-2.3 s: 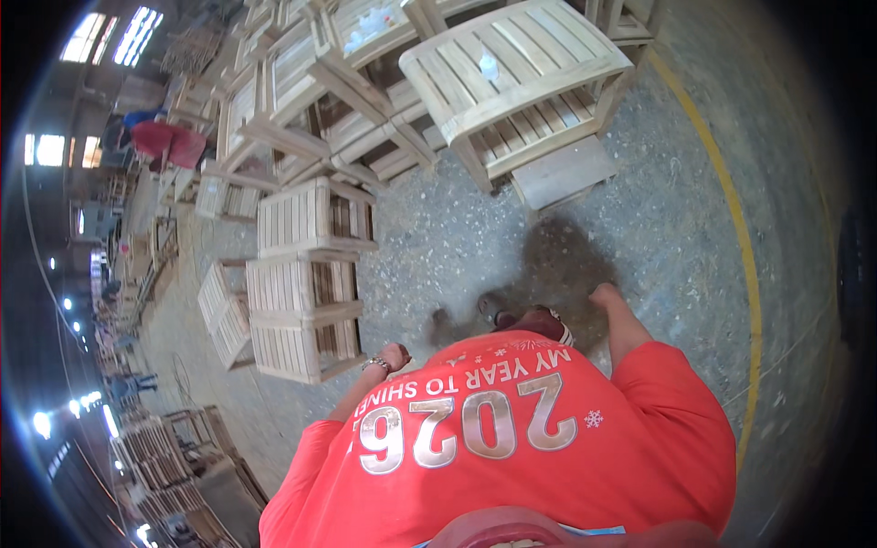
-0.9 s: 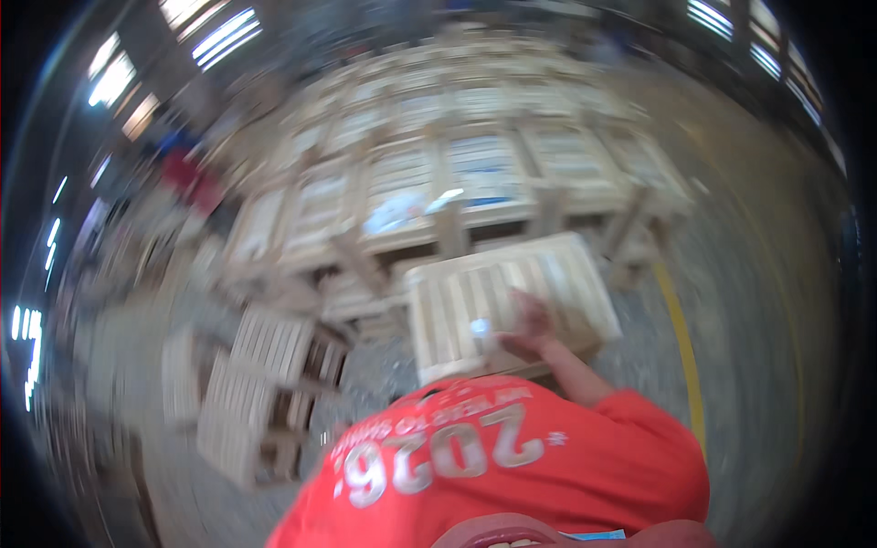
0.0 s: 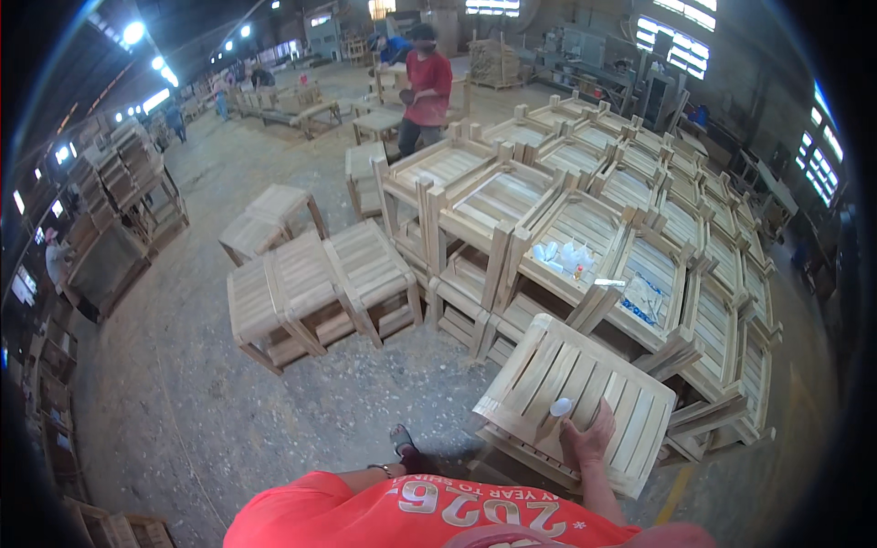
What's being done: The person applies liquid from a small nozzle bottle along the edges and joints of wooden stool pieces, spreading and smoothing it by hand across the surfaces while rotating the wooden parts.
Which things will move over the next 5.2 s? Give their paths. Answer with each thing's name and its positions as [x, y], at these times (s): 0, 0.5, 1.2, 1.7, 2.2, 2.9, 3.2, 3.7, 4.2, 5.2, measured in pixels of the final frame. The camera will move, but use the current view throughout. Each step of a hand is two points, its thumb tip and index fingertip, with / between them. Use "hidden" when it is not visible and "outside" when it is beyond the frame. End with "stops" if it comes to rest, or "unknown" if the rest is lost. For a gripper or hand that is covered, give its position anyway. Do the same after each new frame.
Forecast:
left hand: [390, 482]/[387, 479] [399, 469]/[394, 468] [354, 406]/[352, 407] [452, 348]/[465, 334] outside unknown

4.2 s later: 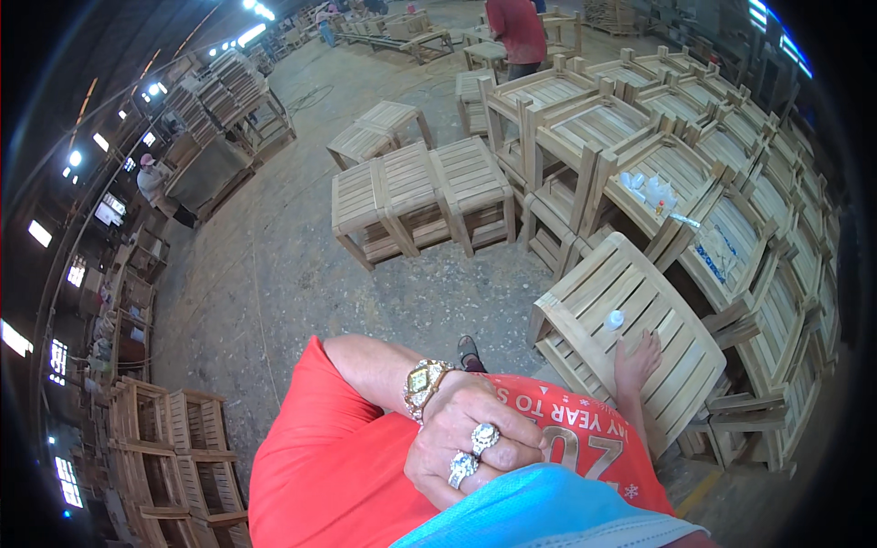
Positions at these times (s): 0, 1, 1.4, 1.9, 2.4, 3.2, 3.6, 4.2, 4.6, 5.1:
small white nozzle bottle: [614, 321] [614, 321] [614, 321] [614, 321] [614, 321] [589, 303] [569, 290] [587, 305] [645, 296] [666, 257]
left hand: [486, 496]/[491, 477] [235, 403]/[291, 382] [259, 376]/[287, 372] [333, 353]/[412, 379] [509, 261]/[504, 268] [539, 320]/[547, 298] [564, 310]/[569, 286] [569, 324]/[575, 300] [598, 250]/[599, 246] [679, 226]/[676, 219]
right hand: [623, 343]/[649, 331] [626, 341]/[651, 331] [626, 341]/[651, 331] [623, 345]/[650, 333] [616, 339]/[644, 328] [575, 312]/[587, 305] [578, 300]/[583, 287] [603, 282]/[592, 282] [661, 280]/[650, 279] [681, 243]/[675, 242]

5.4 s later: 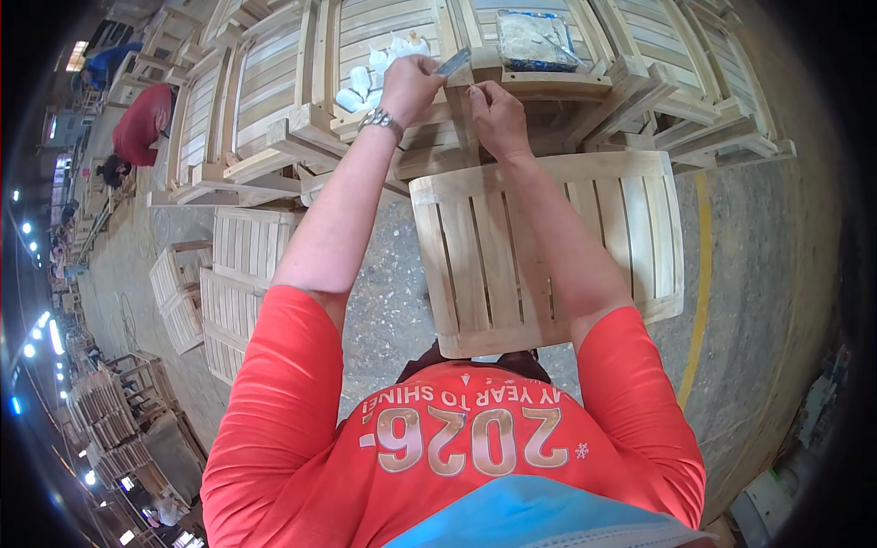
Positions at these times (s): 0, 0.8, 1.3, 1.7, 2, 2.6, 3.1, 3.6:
small white nozzle bottle: hidden hidden hidden [514, 140] [511, 137] [487, 224] [498, 225] [502, 226]
flat metal blade: [451, 64] [464, 79] [454, 72] [482, 53] [477, 60] [464, 67] stops
left hand: [441, 74]/[433, 71] [453, 97]/[447, 96] [447, 80]/[438, 84] [482, 60]/[468, 58] [466, 76]/[460, 69] [492, 230]/[475, 219] [502, 232]/[482, 223] [504, 230]/[483, 219]
right hand: [472, 88]/[471, 92] [472, 88]/[475, 93] [484, 89]/[486, 95] [518, 96]/[512, 99] [524, 92]/[516, 93] [526, 64]/[523, 76] [523, 34]/[521, 37] [616, 80]/[616, 77]

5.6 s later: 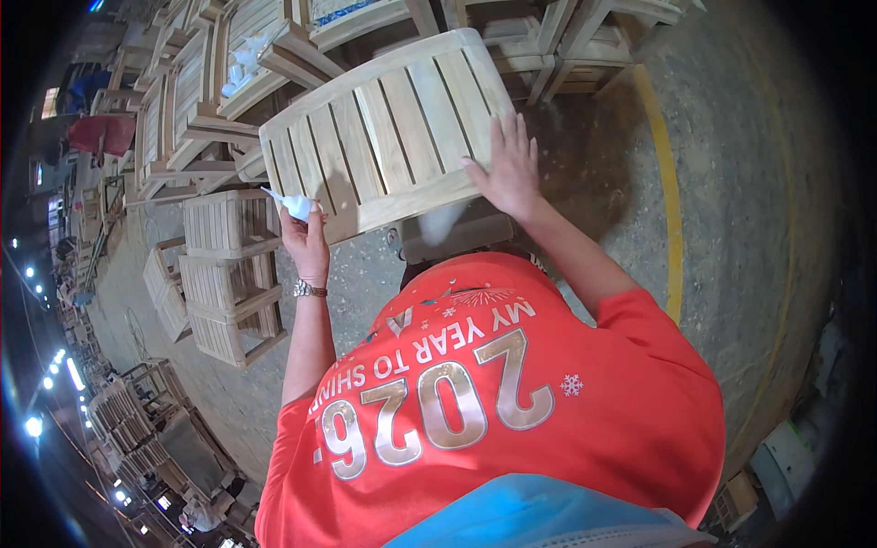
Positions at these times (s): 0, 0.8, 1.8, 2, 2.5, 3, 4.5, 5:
small white nozzle bottle: [297, 207] [282, 217] [261, 273] [260, 296] [261, 303] [301, 307] [244, 332] [244, 326]
left hand: [314, 207]/[306, 203] [299, 214]/[290, 211] [273, 270]/[267, 268] [271, 293]/[264, 292] [272, 301]/[264, 298] [310, 303]/[304, 302] [252, 330]/[246, 325] [254, 326]/[248, 321]
right hand: [479, 165]/[505, 118] [445, 65]/[480, 32] unknown

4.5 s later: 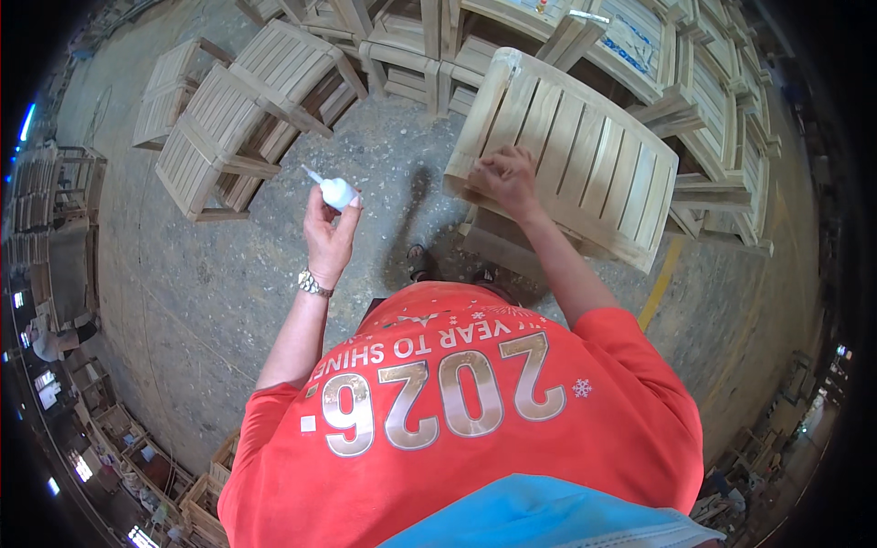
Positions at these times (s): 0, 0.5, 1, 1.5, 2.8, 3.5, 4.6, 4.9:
small white nozzle bottle: [336, 193] [361, 190] [340, 194] [324, 198] [457, 207] [521, 158] outside outside
left hand: [353, 200]/[344, 189] [379, 201]/[369, 189] [356, 205]/[348, 196] [342, 206]/[334, 199] [476, 215]/[465, 200] [533, 168]/[519, 153] outside outside
right hand: [479, 168]/[485, 165] [477, 176]/[484, 172] [442, 182]/[446, 140] [441, 181]/[453, 149] [569, 94]/[593, 74] [631, 222]/[659, 208] [614, 252]/[640, 222] [612, 257]/[640, 223]

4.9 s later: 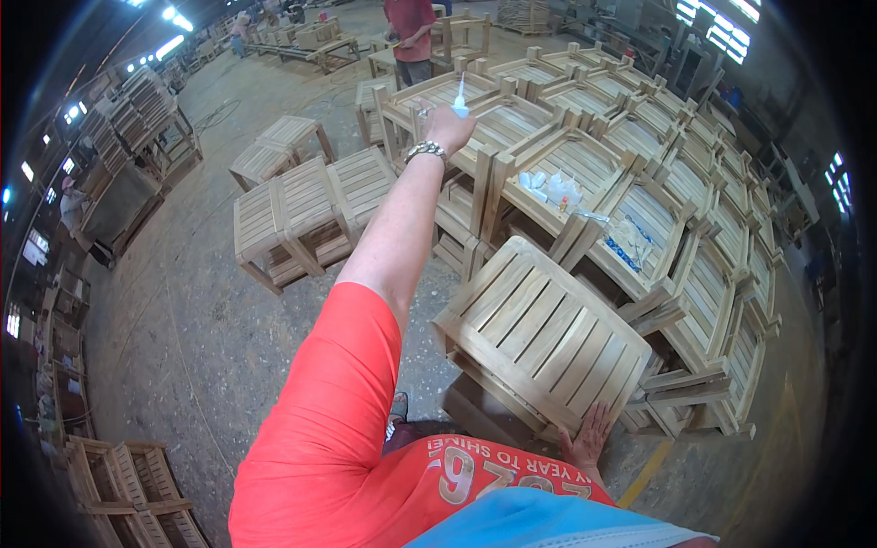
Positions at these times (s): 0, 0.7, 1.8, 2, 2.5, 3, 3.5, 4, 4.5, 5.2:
small white nozzle bottle: [460, 107] [445, 105] [438, 305] [457, 305] [451, 264] [475, 244] [496, 243] [498, 242] [501, 242] [492, 249]
left hand: [469, 120]/[446, 117] [453, 119]/[431, 113] [445, 318]/[454, 296] [467, 319]/[474, 295] [460, 274]/[452, 261] [483, 253]/[476, 242] [500, 251]/[494, 240] [501, 249]/[496, 239] [504, 248]/[498, 237] [493, 256]/[489, 246]
right hand: [560, 431]/[596, 403] [459, 348]/[484, 311] [607, 357]/[638, 353] [582, 407]/[615, 399] [591, 362]/[621, 353] [584, 344]/[611, 337] unknown

